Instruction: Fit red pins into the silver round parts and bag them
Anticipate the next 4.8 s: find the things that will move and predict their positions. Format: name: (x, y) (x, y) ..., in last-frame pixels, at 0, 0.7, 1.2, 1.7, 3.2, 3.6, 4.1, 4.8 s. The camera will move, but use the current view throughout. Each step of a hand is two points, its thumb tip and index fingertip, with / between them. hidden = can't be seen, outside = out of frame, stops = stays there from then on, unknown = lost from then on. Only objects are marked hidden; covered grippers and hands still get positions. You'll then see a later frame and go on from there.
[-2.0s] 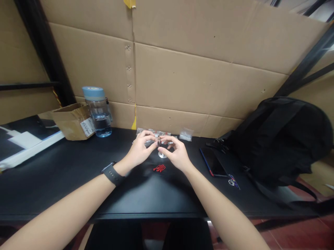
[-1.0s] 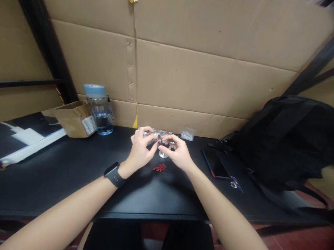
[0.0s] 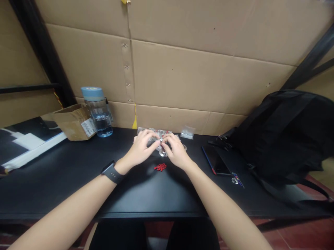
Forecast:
silver round disc: (160, 142) (154, 144) (158, 144) (158, 142) (163, 149) (163, 146) hidden hidden
silver round disc: (163, 153) (164, 151) (160, 145) (160, 143) (165, 149) (164, 146) hidden hidden
left hand: (159, 140)/(159, 139) (155, 140)/(155, 142) (157, 142)/(157, 143) (156, 140)/(158, 140) (153, 160)/(162, 158) (153, 158)/(161, 156) (150, 155)/(156, 160) (151, 146)/(147, 151)
right hand: (163, 143)/(162, 145) (164, 150)/(163, 150) (160, 143)/(162, 143) (159, 142)/(159, 134) (163, 158)/(164, 145) (162, 153)/(162, 149) (158, 147)/(162, 142) (164, 147)/(165, 150)

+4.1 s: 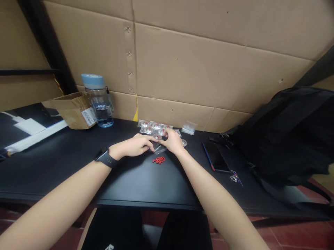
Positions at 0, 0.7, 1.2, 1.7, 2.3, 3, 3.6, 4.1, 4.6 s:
silver round disc: hidden hidden (158, 143) (155, 132) (154, 134) hidden hidden hidden hidden
silver round disc: hidden hidden hidden hidden (181, 142) (182, 142) (182, 142) (179, 136) (165, 135)
red pin: hidden hidden hidden hidden hidden hidden hidden (158, 158) (159, 136)
small clear plastic bag: (160, 148) (157, 140) (158, 142) (154, 132) (151, 133) (151, 133) (151, 133) hidden hidden
small clear plastic bag: (189, 128) (189, 128) (189, 128) (189, 128) (188, 128) (168, 126) (164, 139) stops
left hand: (150, 148)/(156, 154) (151, 139)/(147, 144) (155, 144)/(156, 137) (148, 135)/(149, 126) (148, 132)/(148, 130) (151, 135)/(152, 136) (161, 160)/(160, 157) (161, 160)/(161, 159) (160, 138)/(159, 138)
right hand: (159, 141)/(163, 136) (164, 141)/(165, 144) (161, 148)/(157, 141) (162, 142)/(162, 131) (186, 136)/(185, 137) (169, 144)/(165, 136) (183, 145)/(179, 143) (176, 140)/(176, 131) (165, 143)/(167, 130)

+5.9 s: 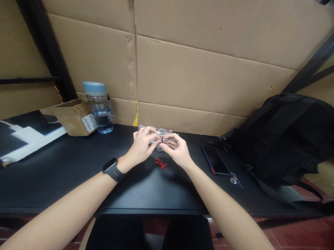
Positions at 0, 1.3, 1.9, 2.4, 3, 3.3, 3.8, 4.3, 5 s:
silver round disc: (162, 140) (172, 146) (171, 161) stops
silver round disc: hidden hidden (181, 147) (181, 141) (162, 141) stops
red pin: (160, 140) hidden (171, 159) stops
red pin: hidden hidden (160, 161) (160, 147) (159, 141) stops
left hand: (159, 140)/(159, 141) (159, 144)/(161, 138) (160, 162)/(159, 163) (162, 148)/(160, 148) (162, 141)/(162, 142) (159, 141)/(160, 142) (160, 141)/(160, 142) (159, 141)/(159, 143) (159, 139)/(159, 140)
right hand: (161, 146)/(164, 139) (174, 143)/(174, 145) (181, 153)/(179, 147) (179, 146)/(179, 139) (162, 148)/(164, 141) (160, 147)/(163, 143) (160, 148)/(165, 141) (158, 149)/(162, 141) (162, 141)/(163, 139)

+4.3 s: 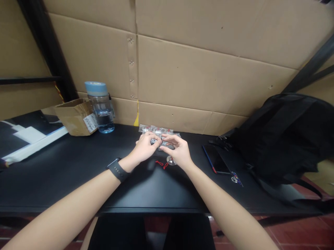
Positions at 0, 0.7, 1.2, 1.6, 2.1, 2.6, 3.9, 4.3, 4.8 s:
silver round disc: (171, 160) (171, 160) (171, 160) (172, 160) (174, 161) (169, 146) (178, 145) (180, 148) (176, 148)
silver round disc: (161, 141) (162, 139) (163, 143) (162, 147) (161, 145) (164, 144) (177, 144) (179, 147) (175, 148)
red pin: (171, 158) (171, 158) (171, 158) (173, 157) (175, 157) (172, 146) (180, 147) (182, 148) (178, 149)
left hand: (160, 140)/(161, 142) (161, 138)/(161, 139) (165, 144)/(165, 142) (161, 144)/(161, 145) (161, 144)/(160, 147) (164, 143)/(162, 146) (165, 157)/(167, 154) (168, 159)/(172, 159) (168, 160)/(172, 158)
right hand: (160, 148)/(164, 141) (164, 141)/(165, 138) (165, 142)/(166, 138) (171, 159)/(170, 153) (176, 160)/(174, 161) (171, 148)/(172, 151) (176, 154)/(175, 139) (180, 158)/(181, 146) (174, 157)/(177, 152)

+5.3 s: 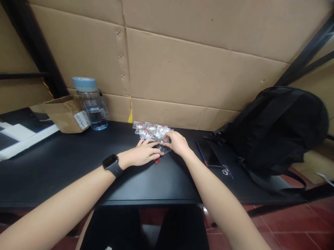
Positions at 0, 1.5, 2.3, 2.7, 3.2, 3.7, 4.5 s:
silver round disc: (165, 142) (155, 142) (138, 135) (130, 132) stops
silver round disc: hidden hidden hidden (175, 143) (176, 141) (177, 137) (158, 134)
red pin: (152, 158) (152, 158) (152, 158) (152, 158) (152, 158) (155, 159) (153, 134)
small clear plastic bag: (163, 147) (156, 142) (135, 128) (129, 132) (130, 132) (127, 131) (127, 131)
left hand: (159, 155)/(163, 156) (152, 145)/(156, 140) (138, 129)/(135, 122) (128, 132)/(124, 125) (127, 127)/(126, 124) (153, 159)/(153, 158) (153, 135)/(153, 136)
right hand: (165, 144)/(165, 140) (159, 145)/(158, 142) (162, 142)/(161, 135) (174, 142)/(172, 137) (174, 147)/(173, 141) (176, 142)/(173, 135) (157, 140)/(159, 131)

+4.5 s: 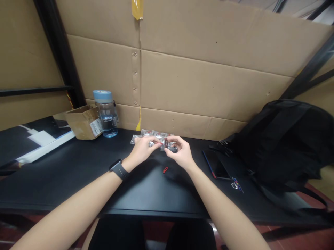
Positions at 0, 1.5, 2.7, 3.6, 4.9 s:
silver round disc: (166, 143) (164, 144) hidden (154, 159) (154, 159)
silver round disc: hidden hidden (182, 154) (173, 151) (167, 147)
red pin: (165, 169) (165, 169) (167, 170) (162, 148) hidden
left hand: (162, 144)/(161, 145) (165, 149)/(165, 147) (168, 170)/(165, 171) (163, 149)/(163, 148) (165, 148)/(167, 143)
right hand: (166, 149)/(167, 140) (166, 146)/(165, 148) (180, 159)/(179, 152) (173, 160)/(171, 150) (167, 146)/(167, 149)

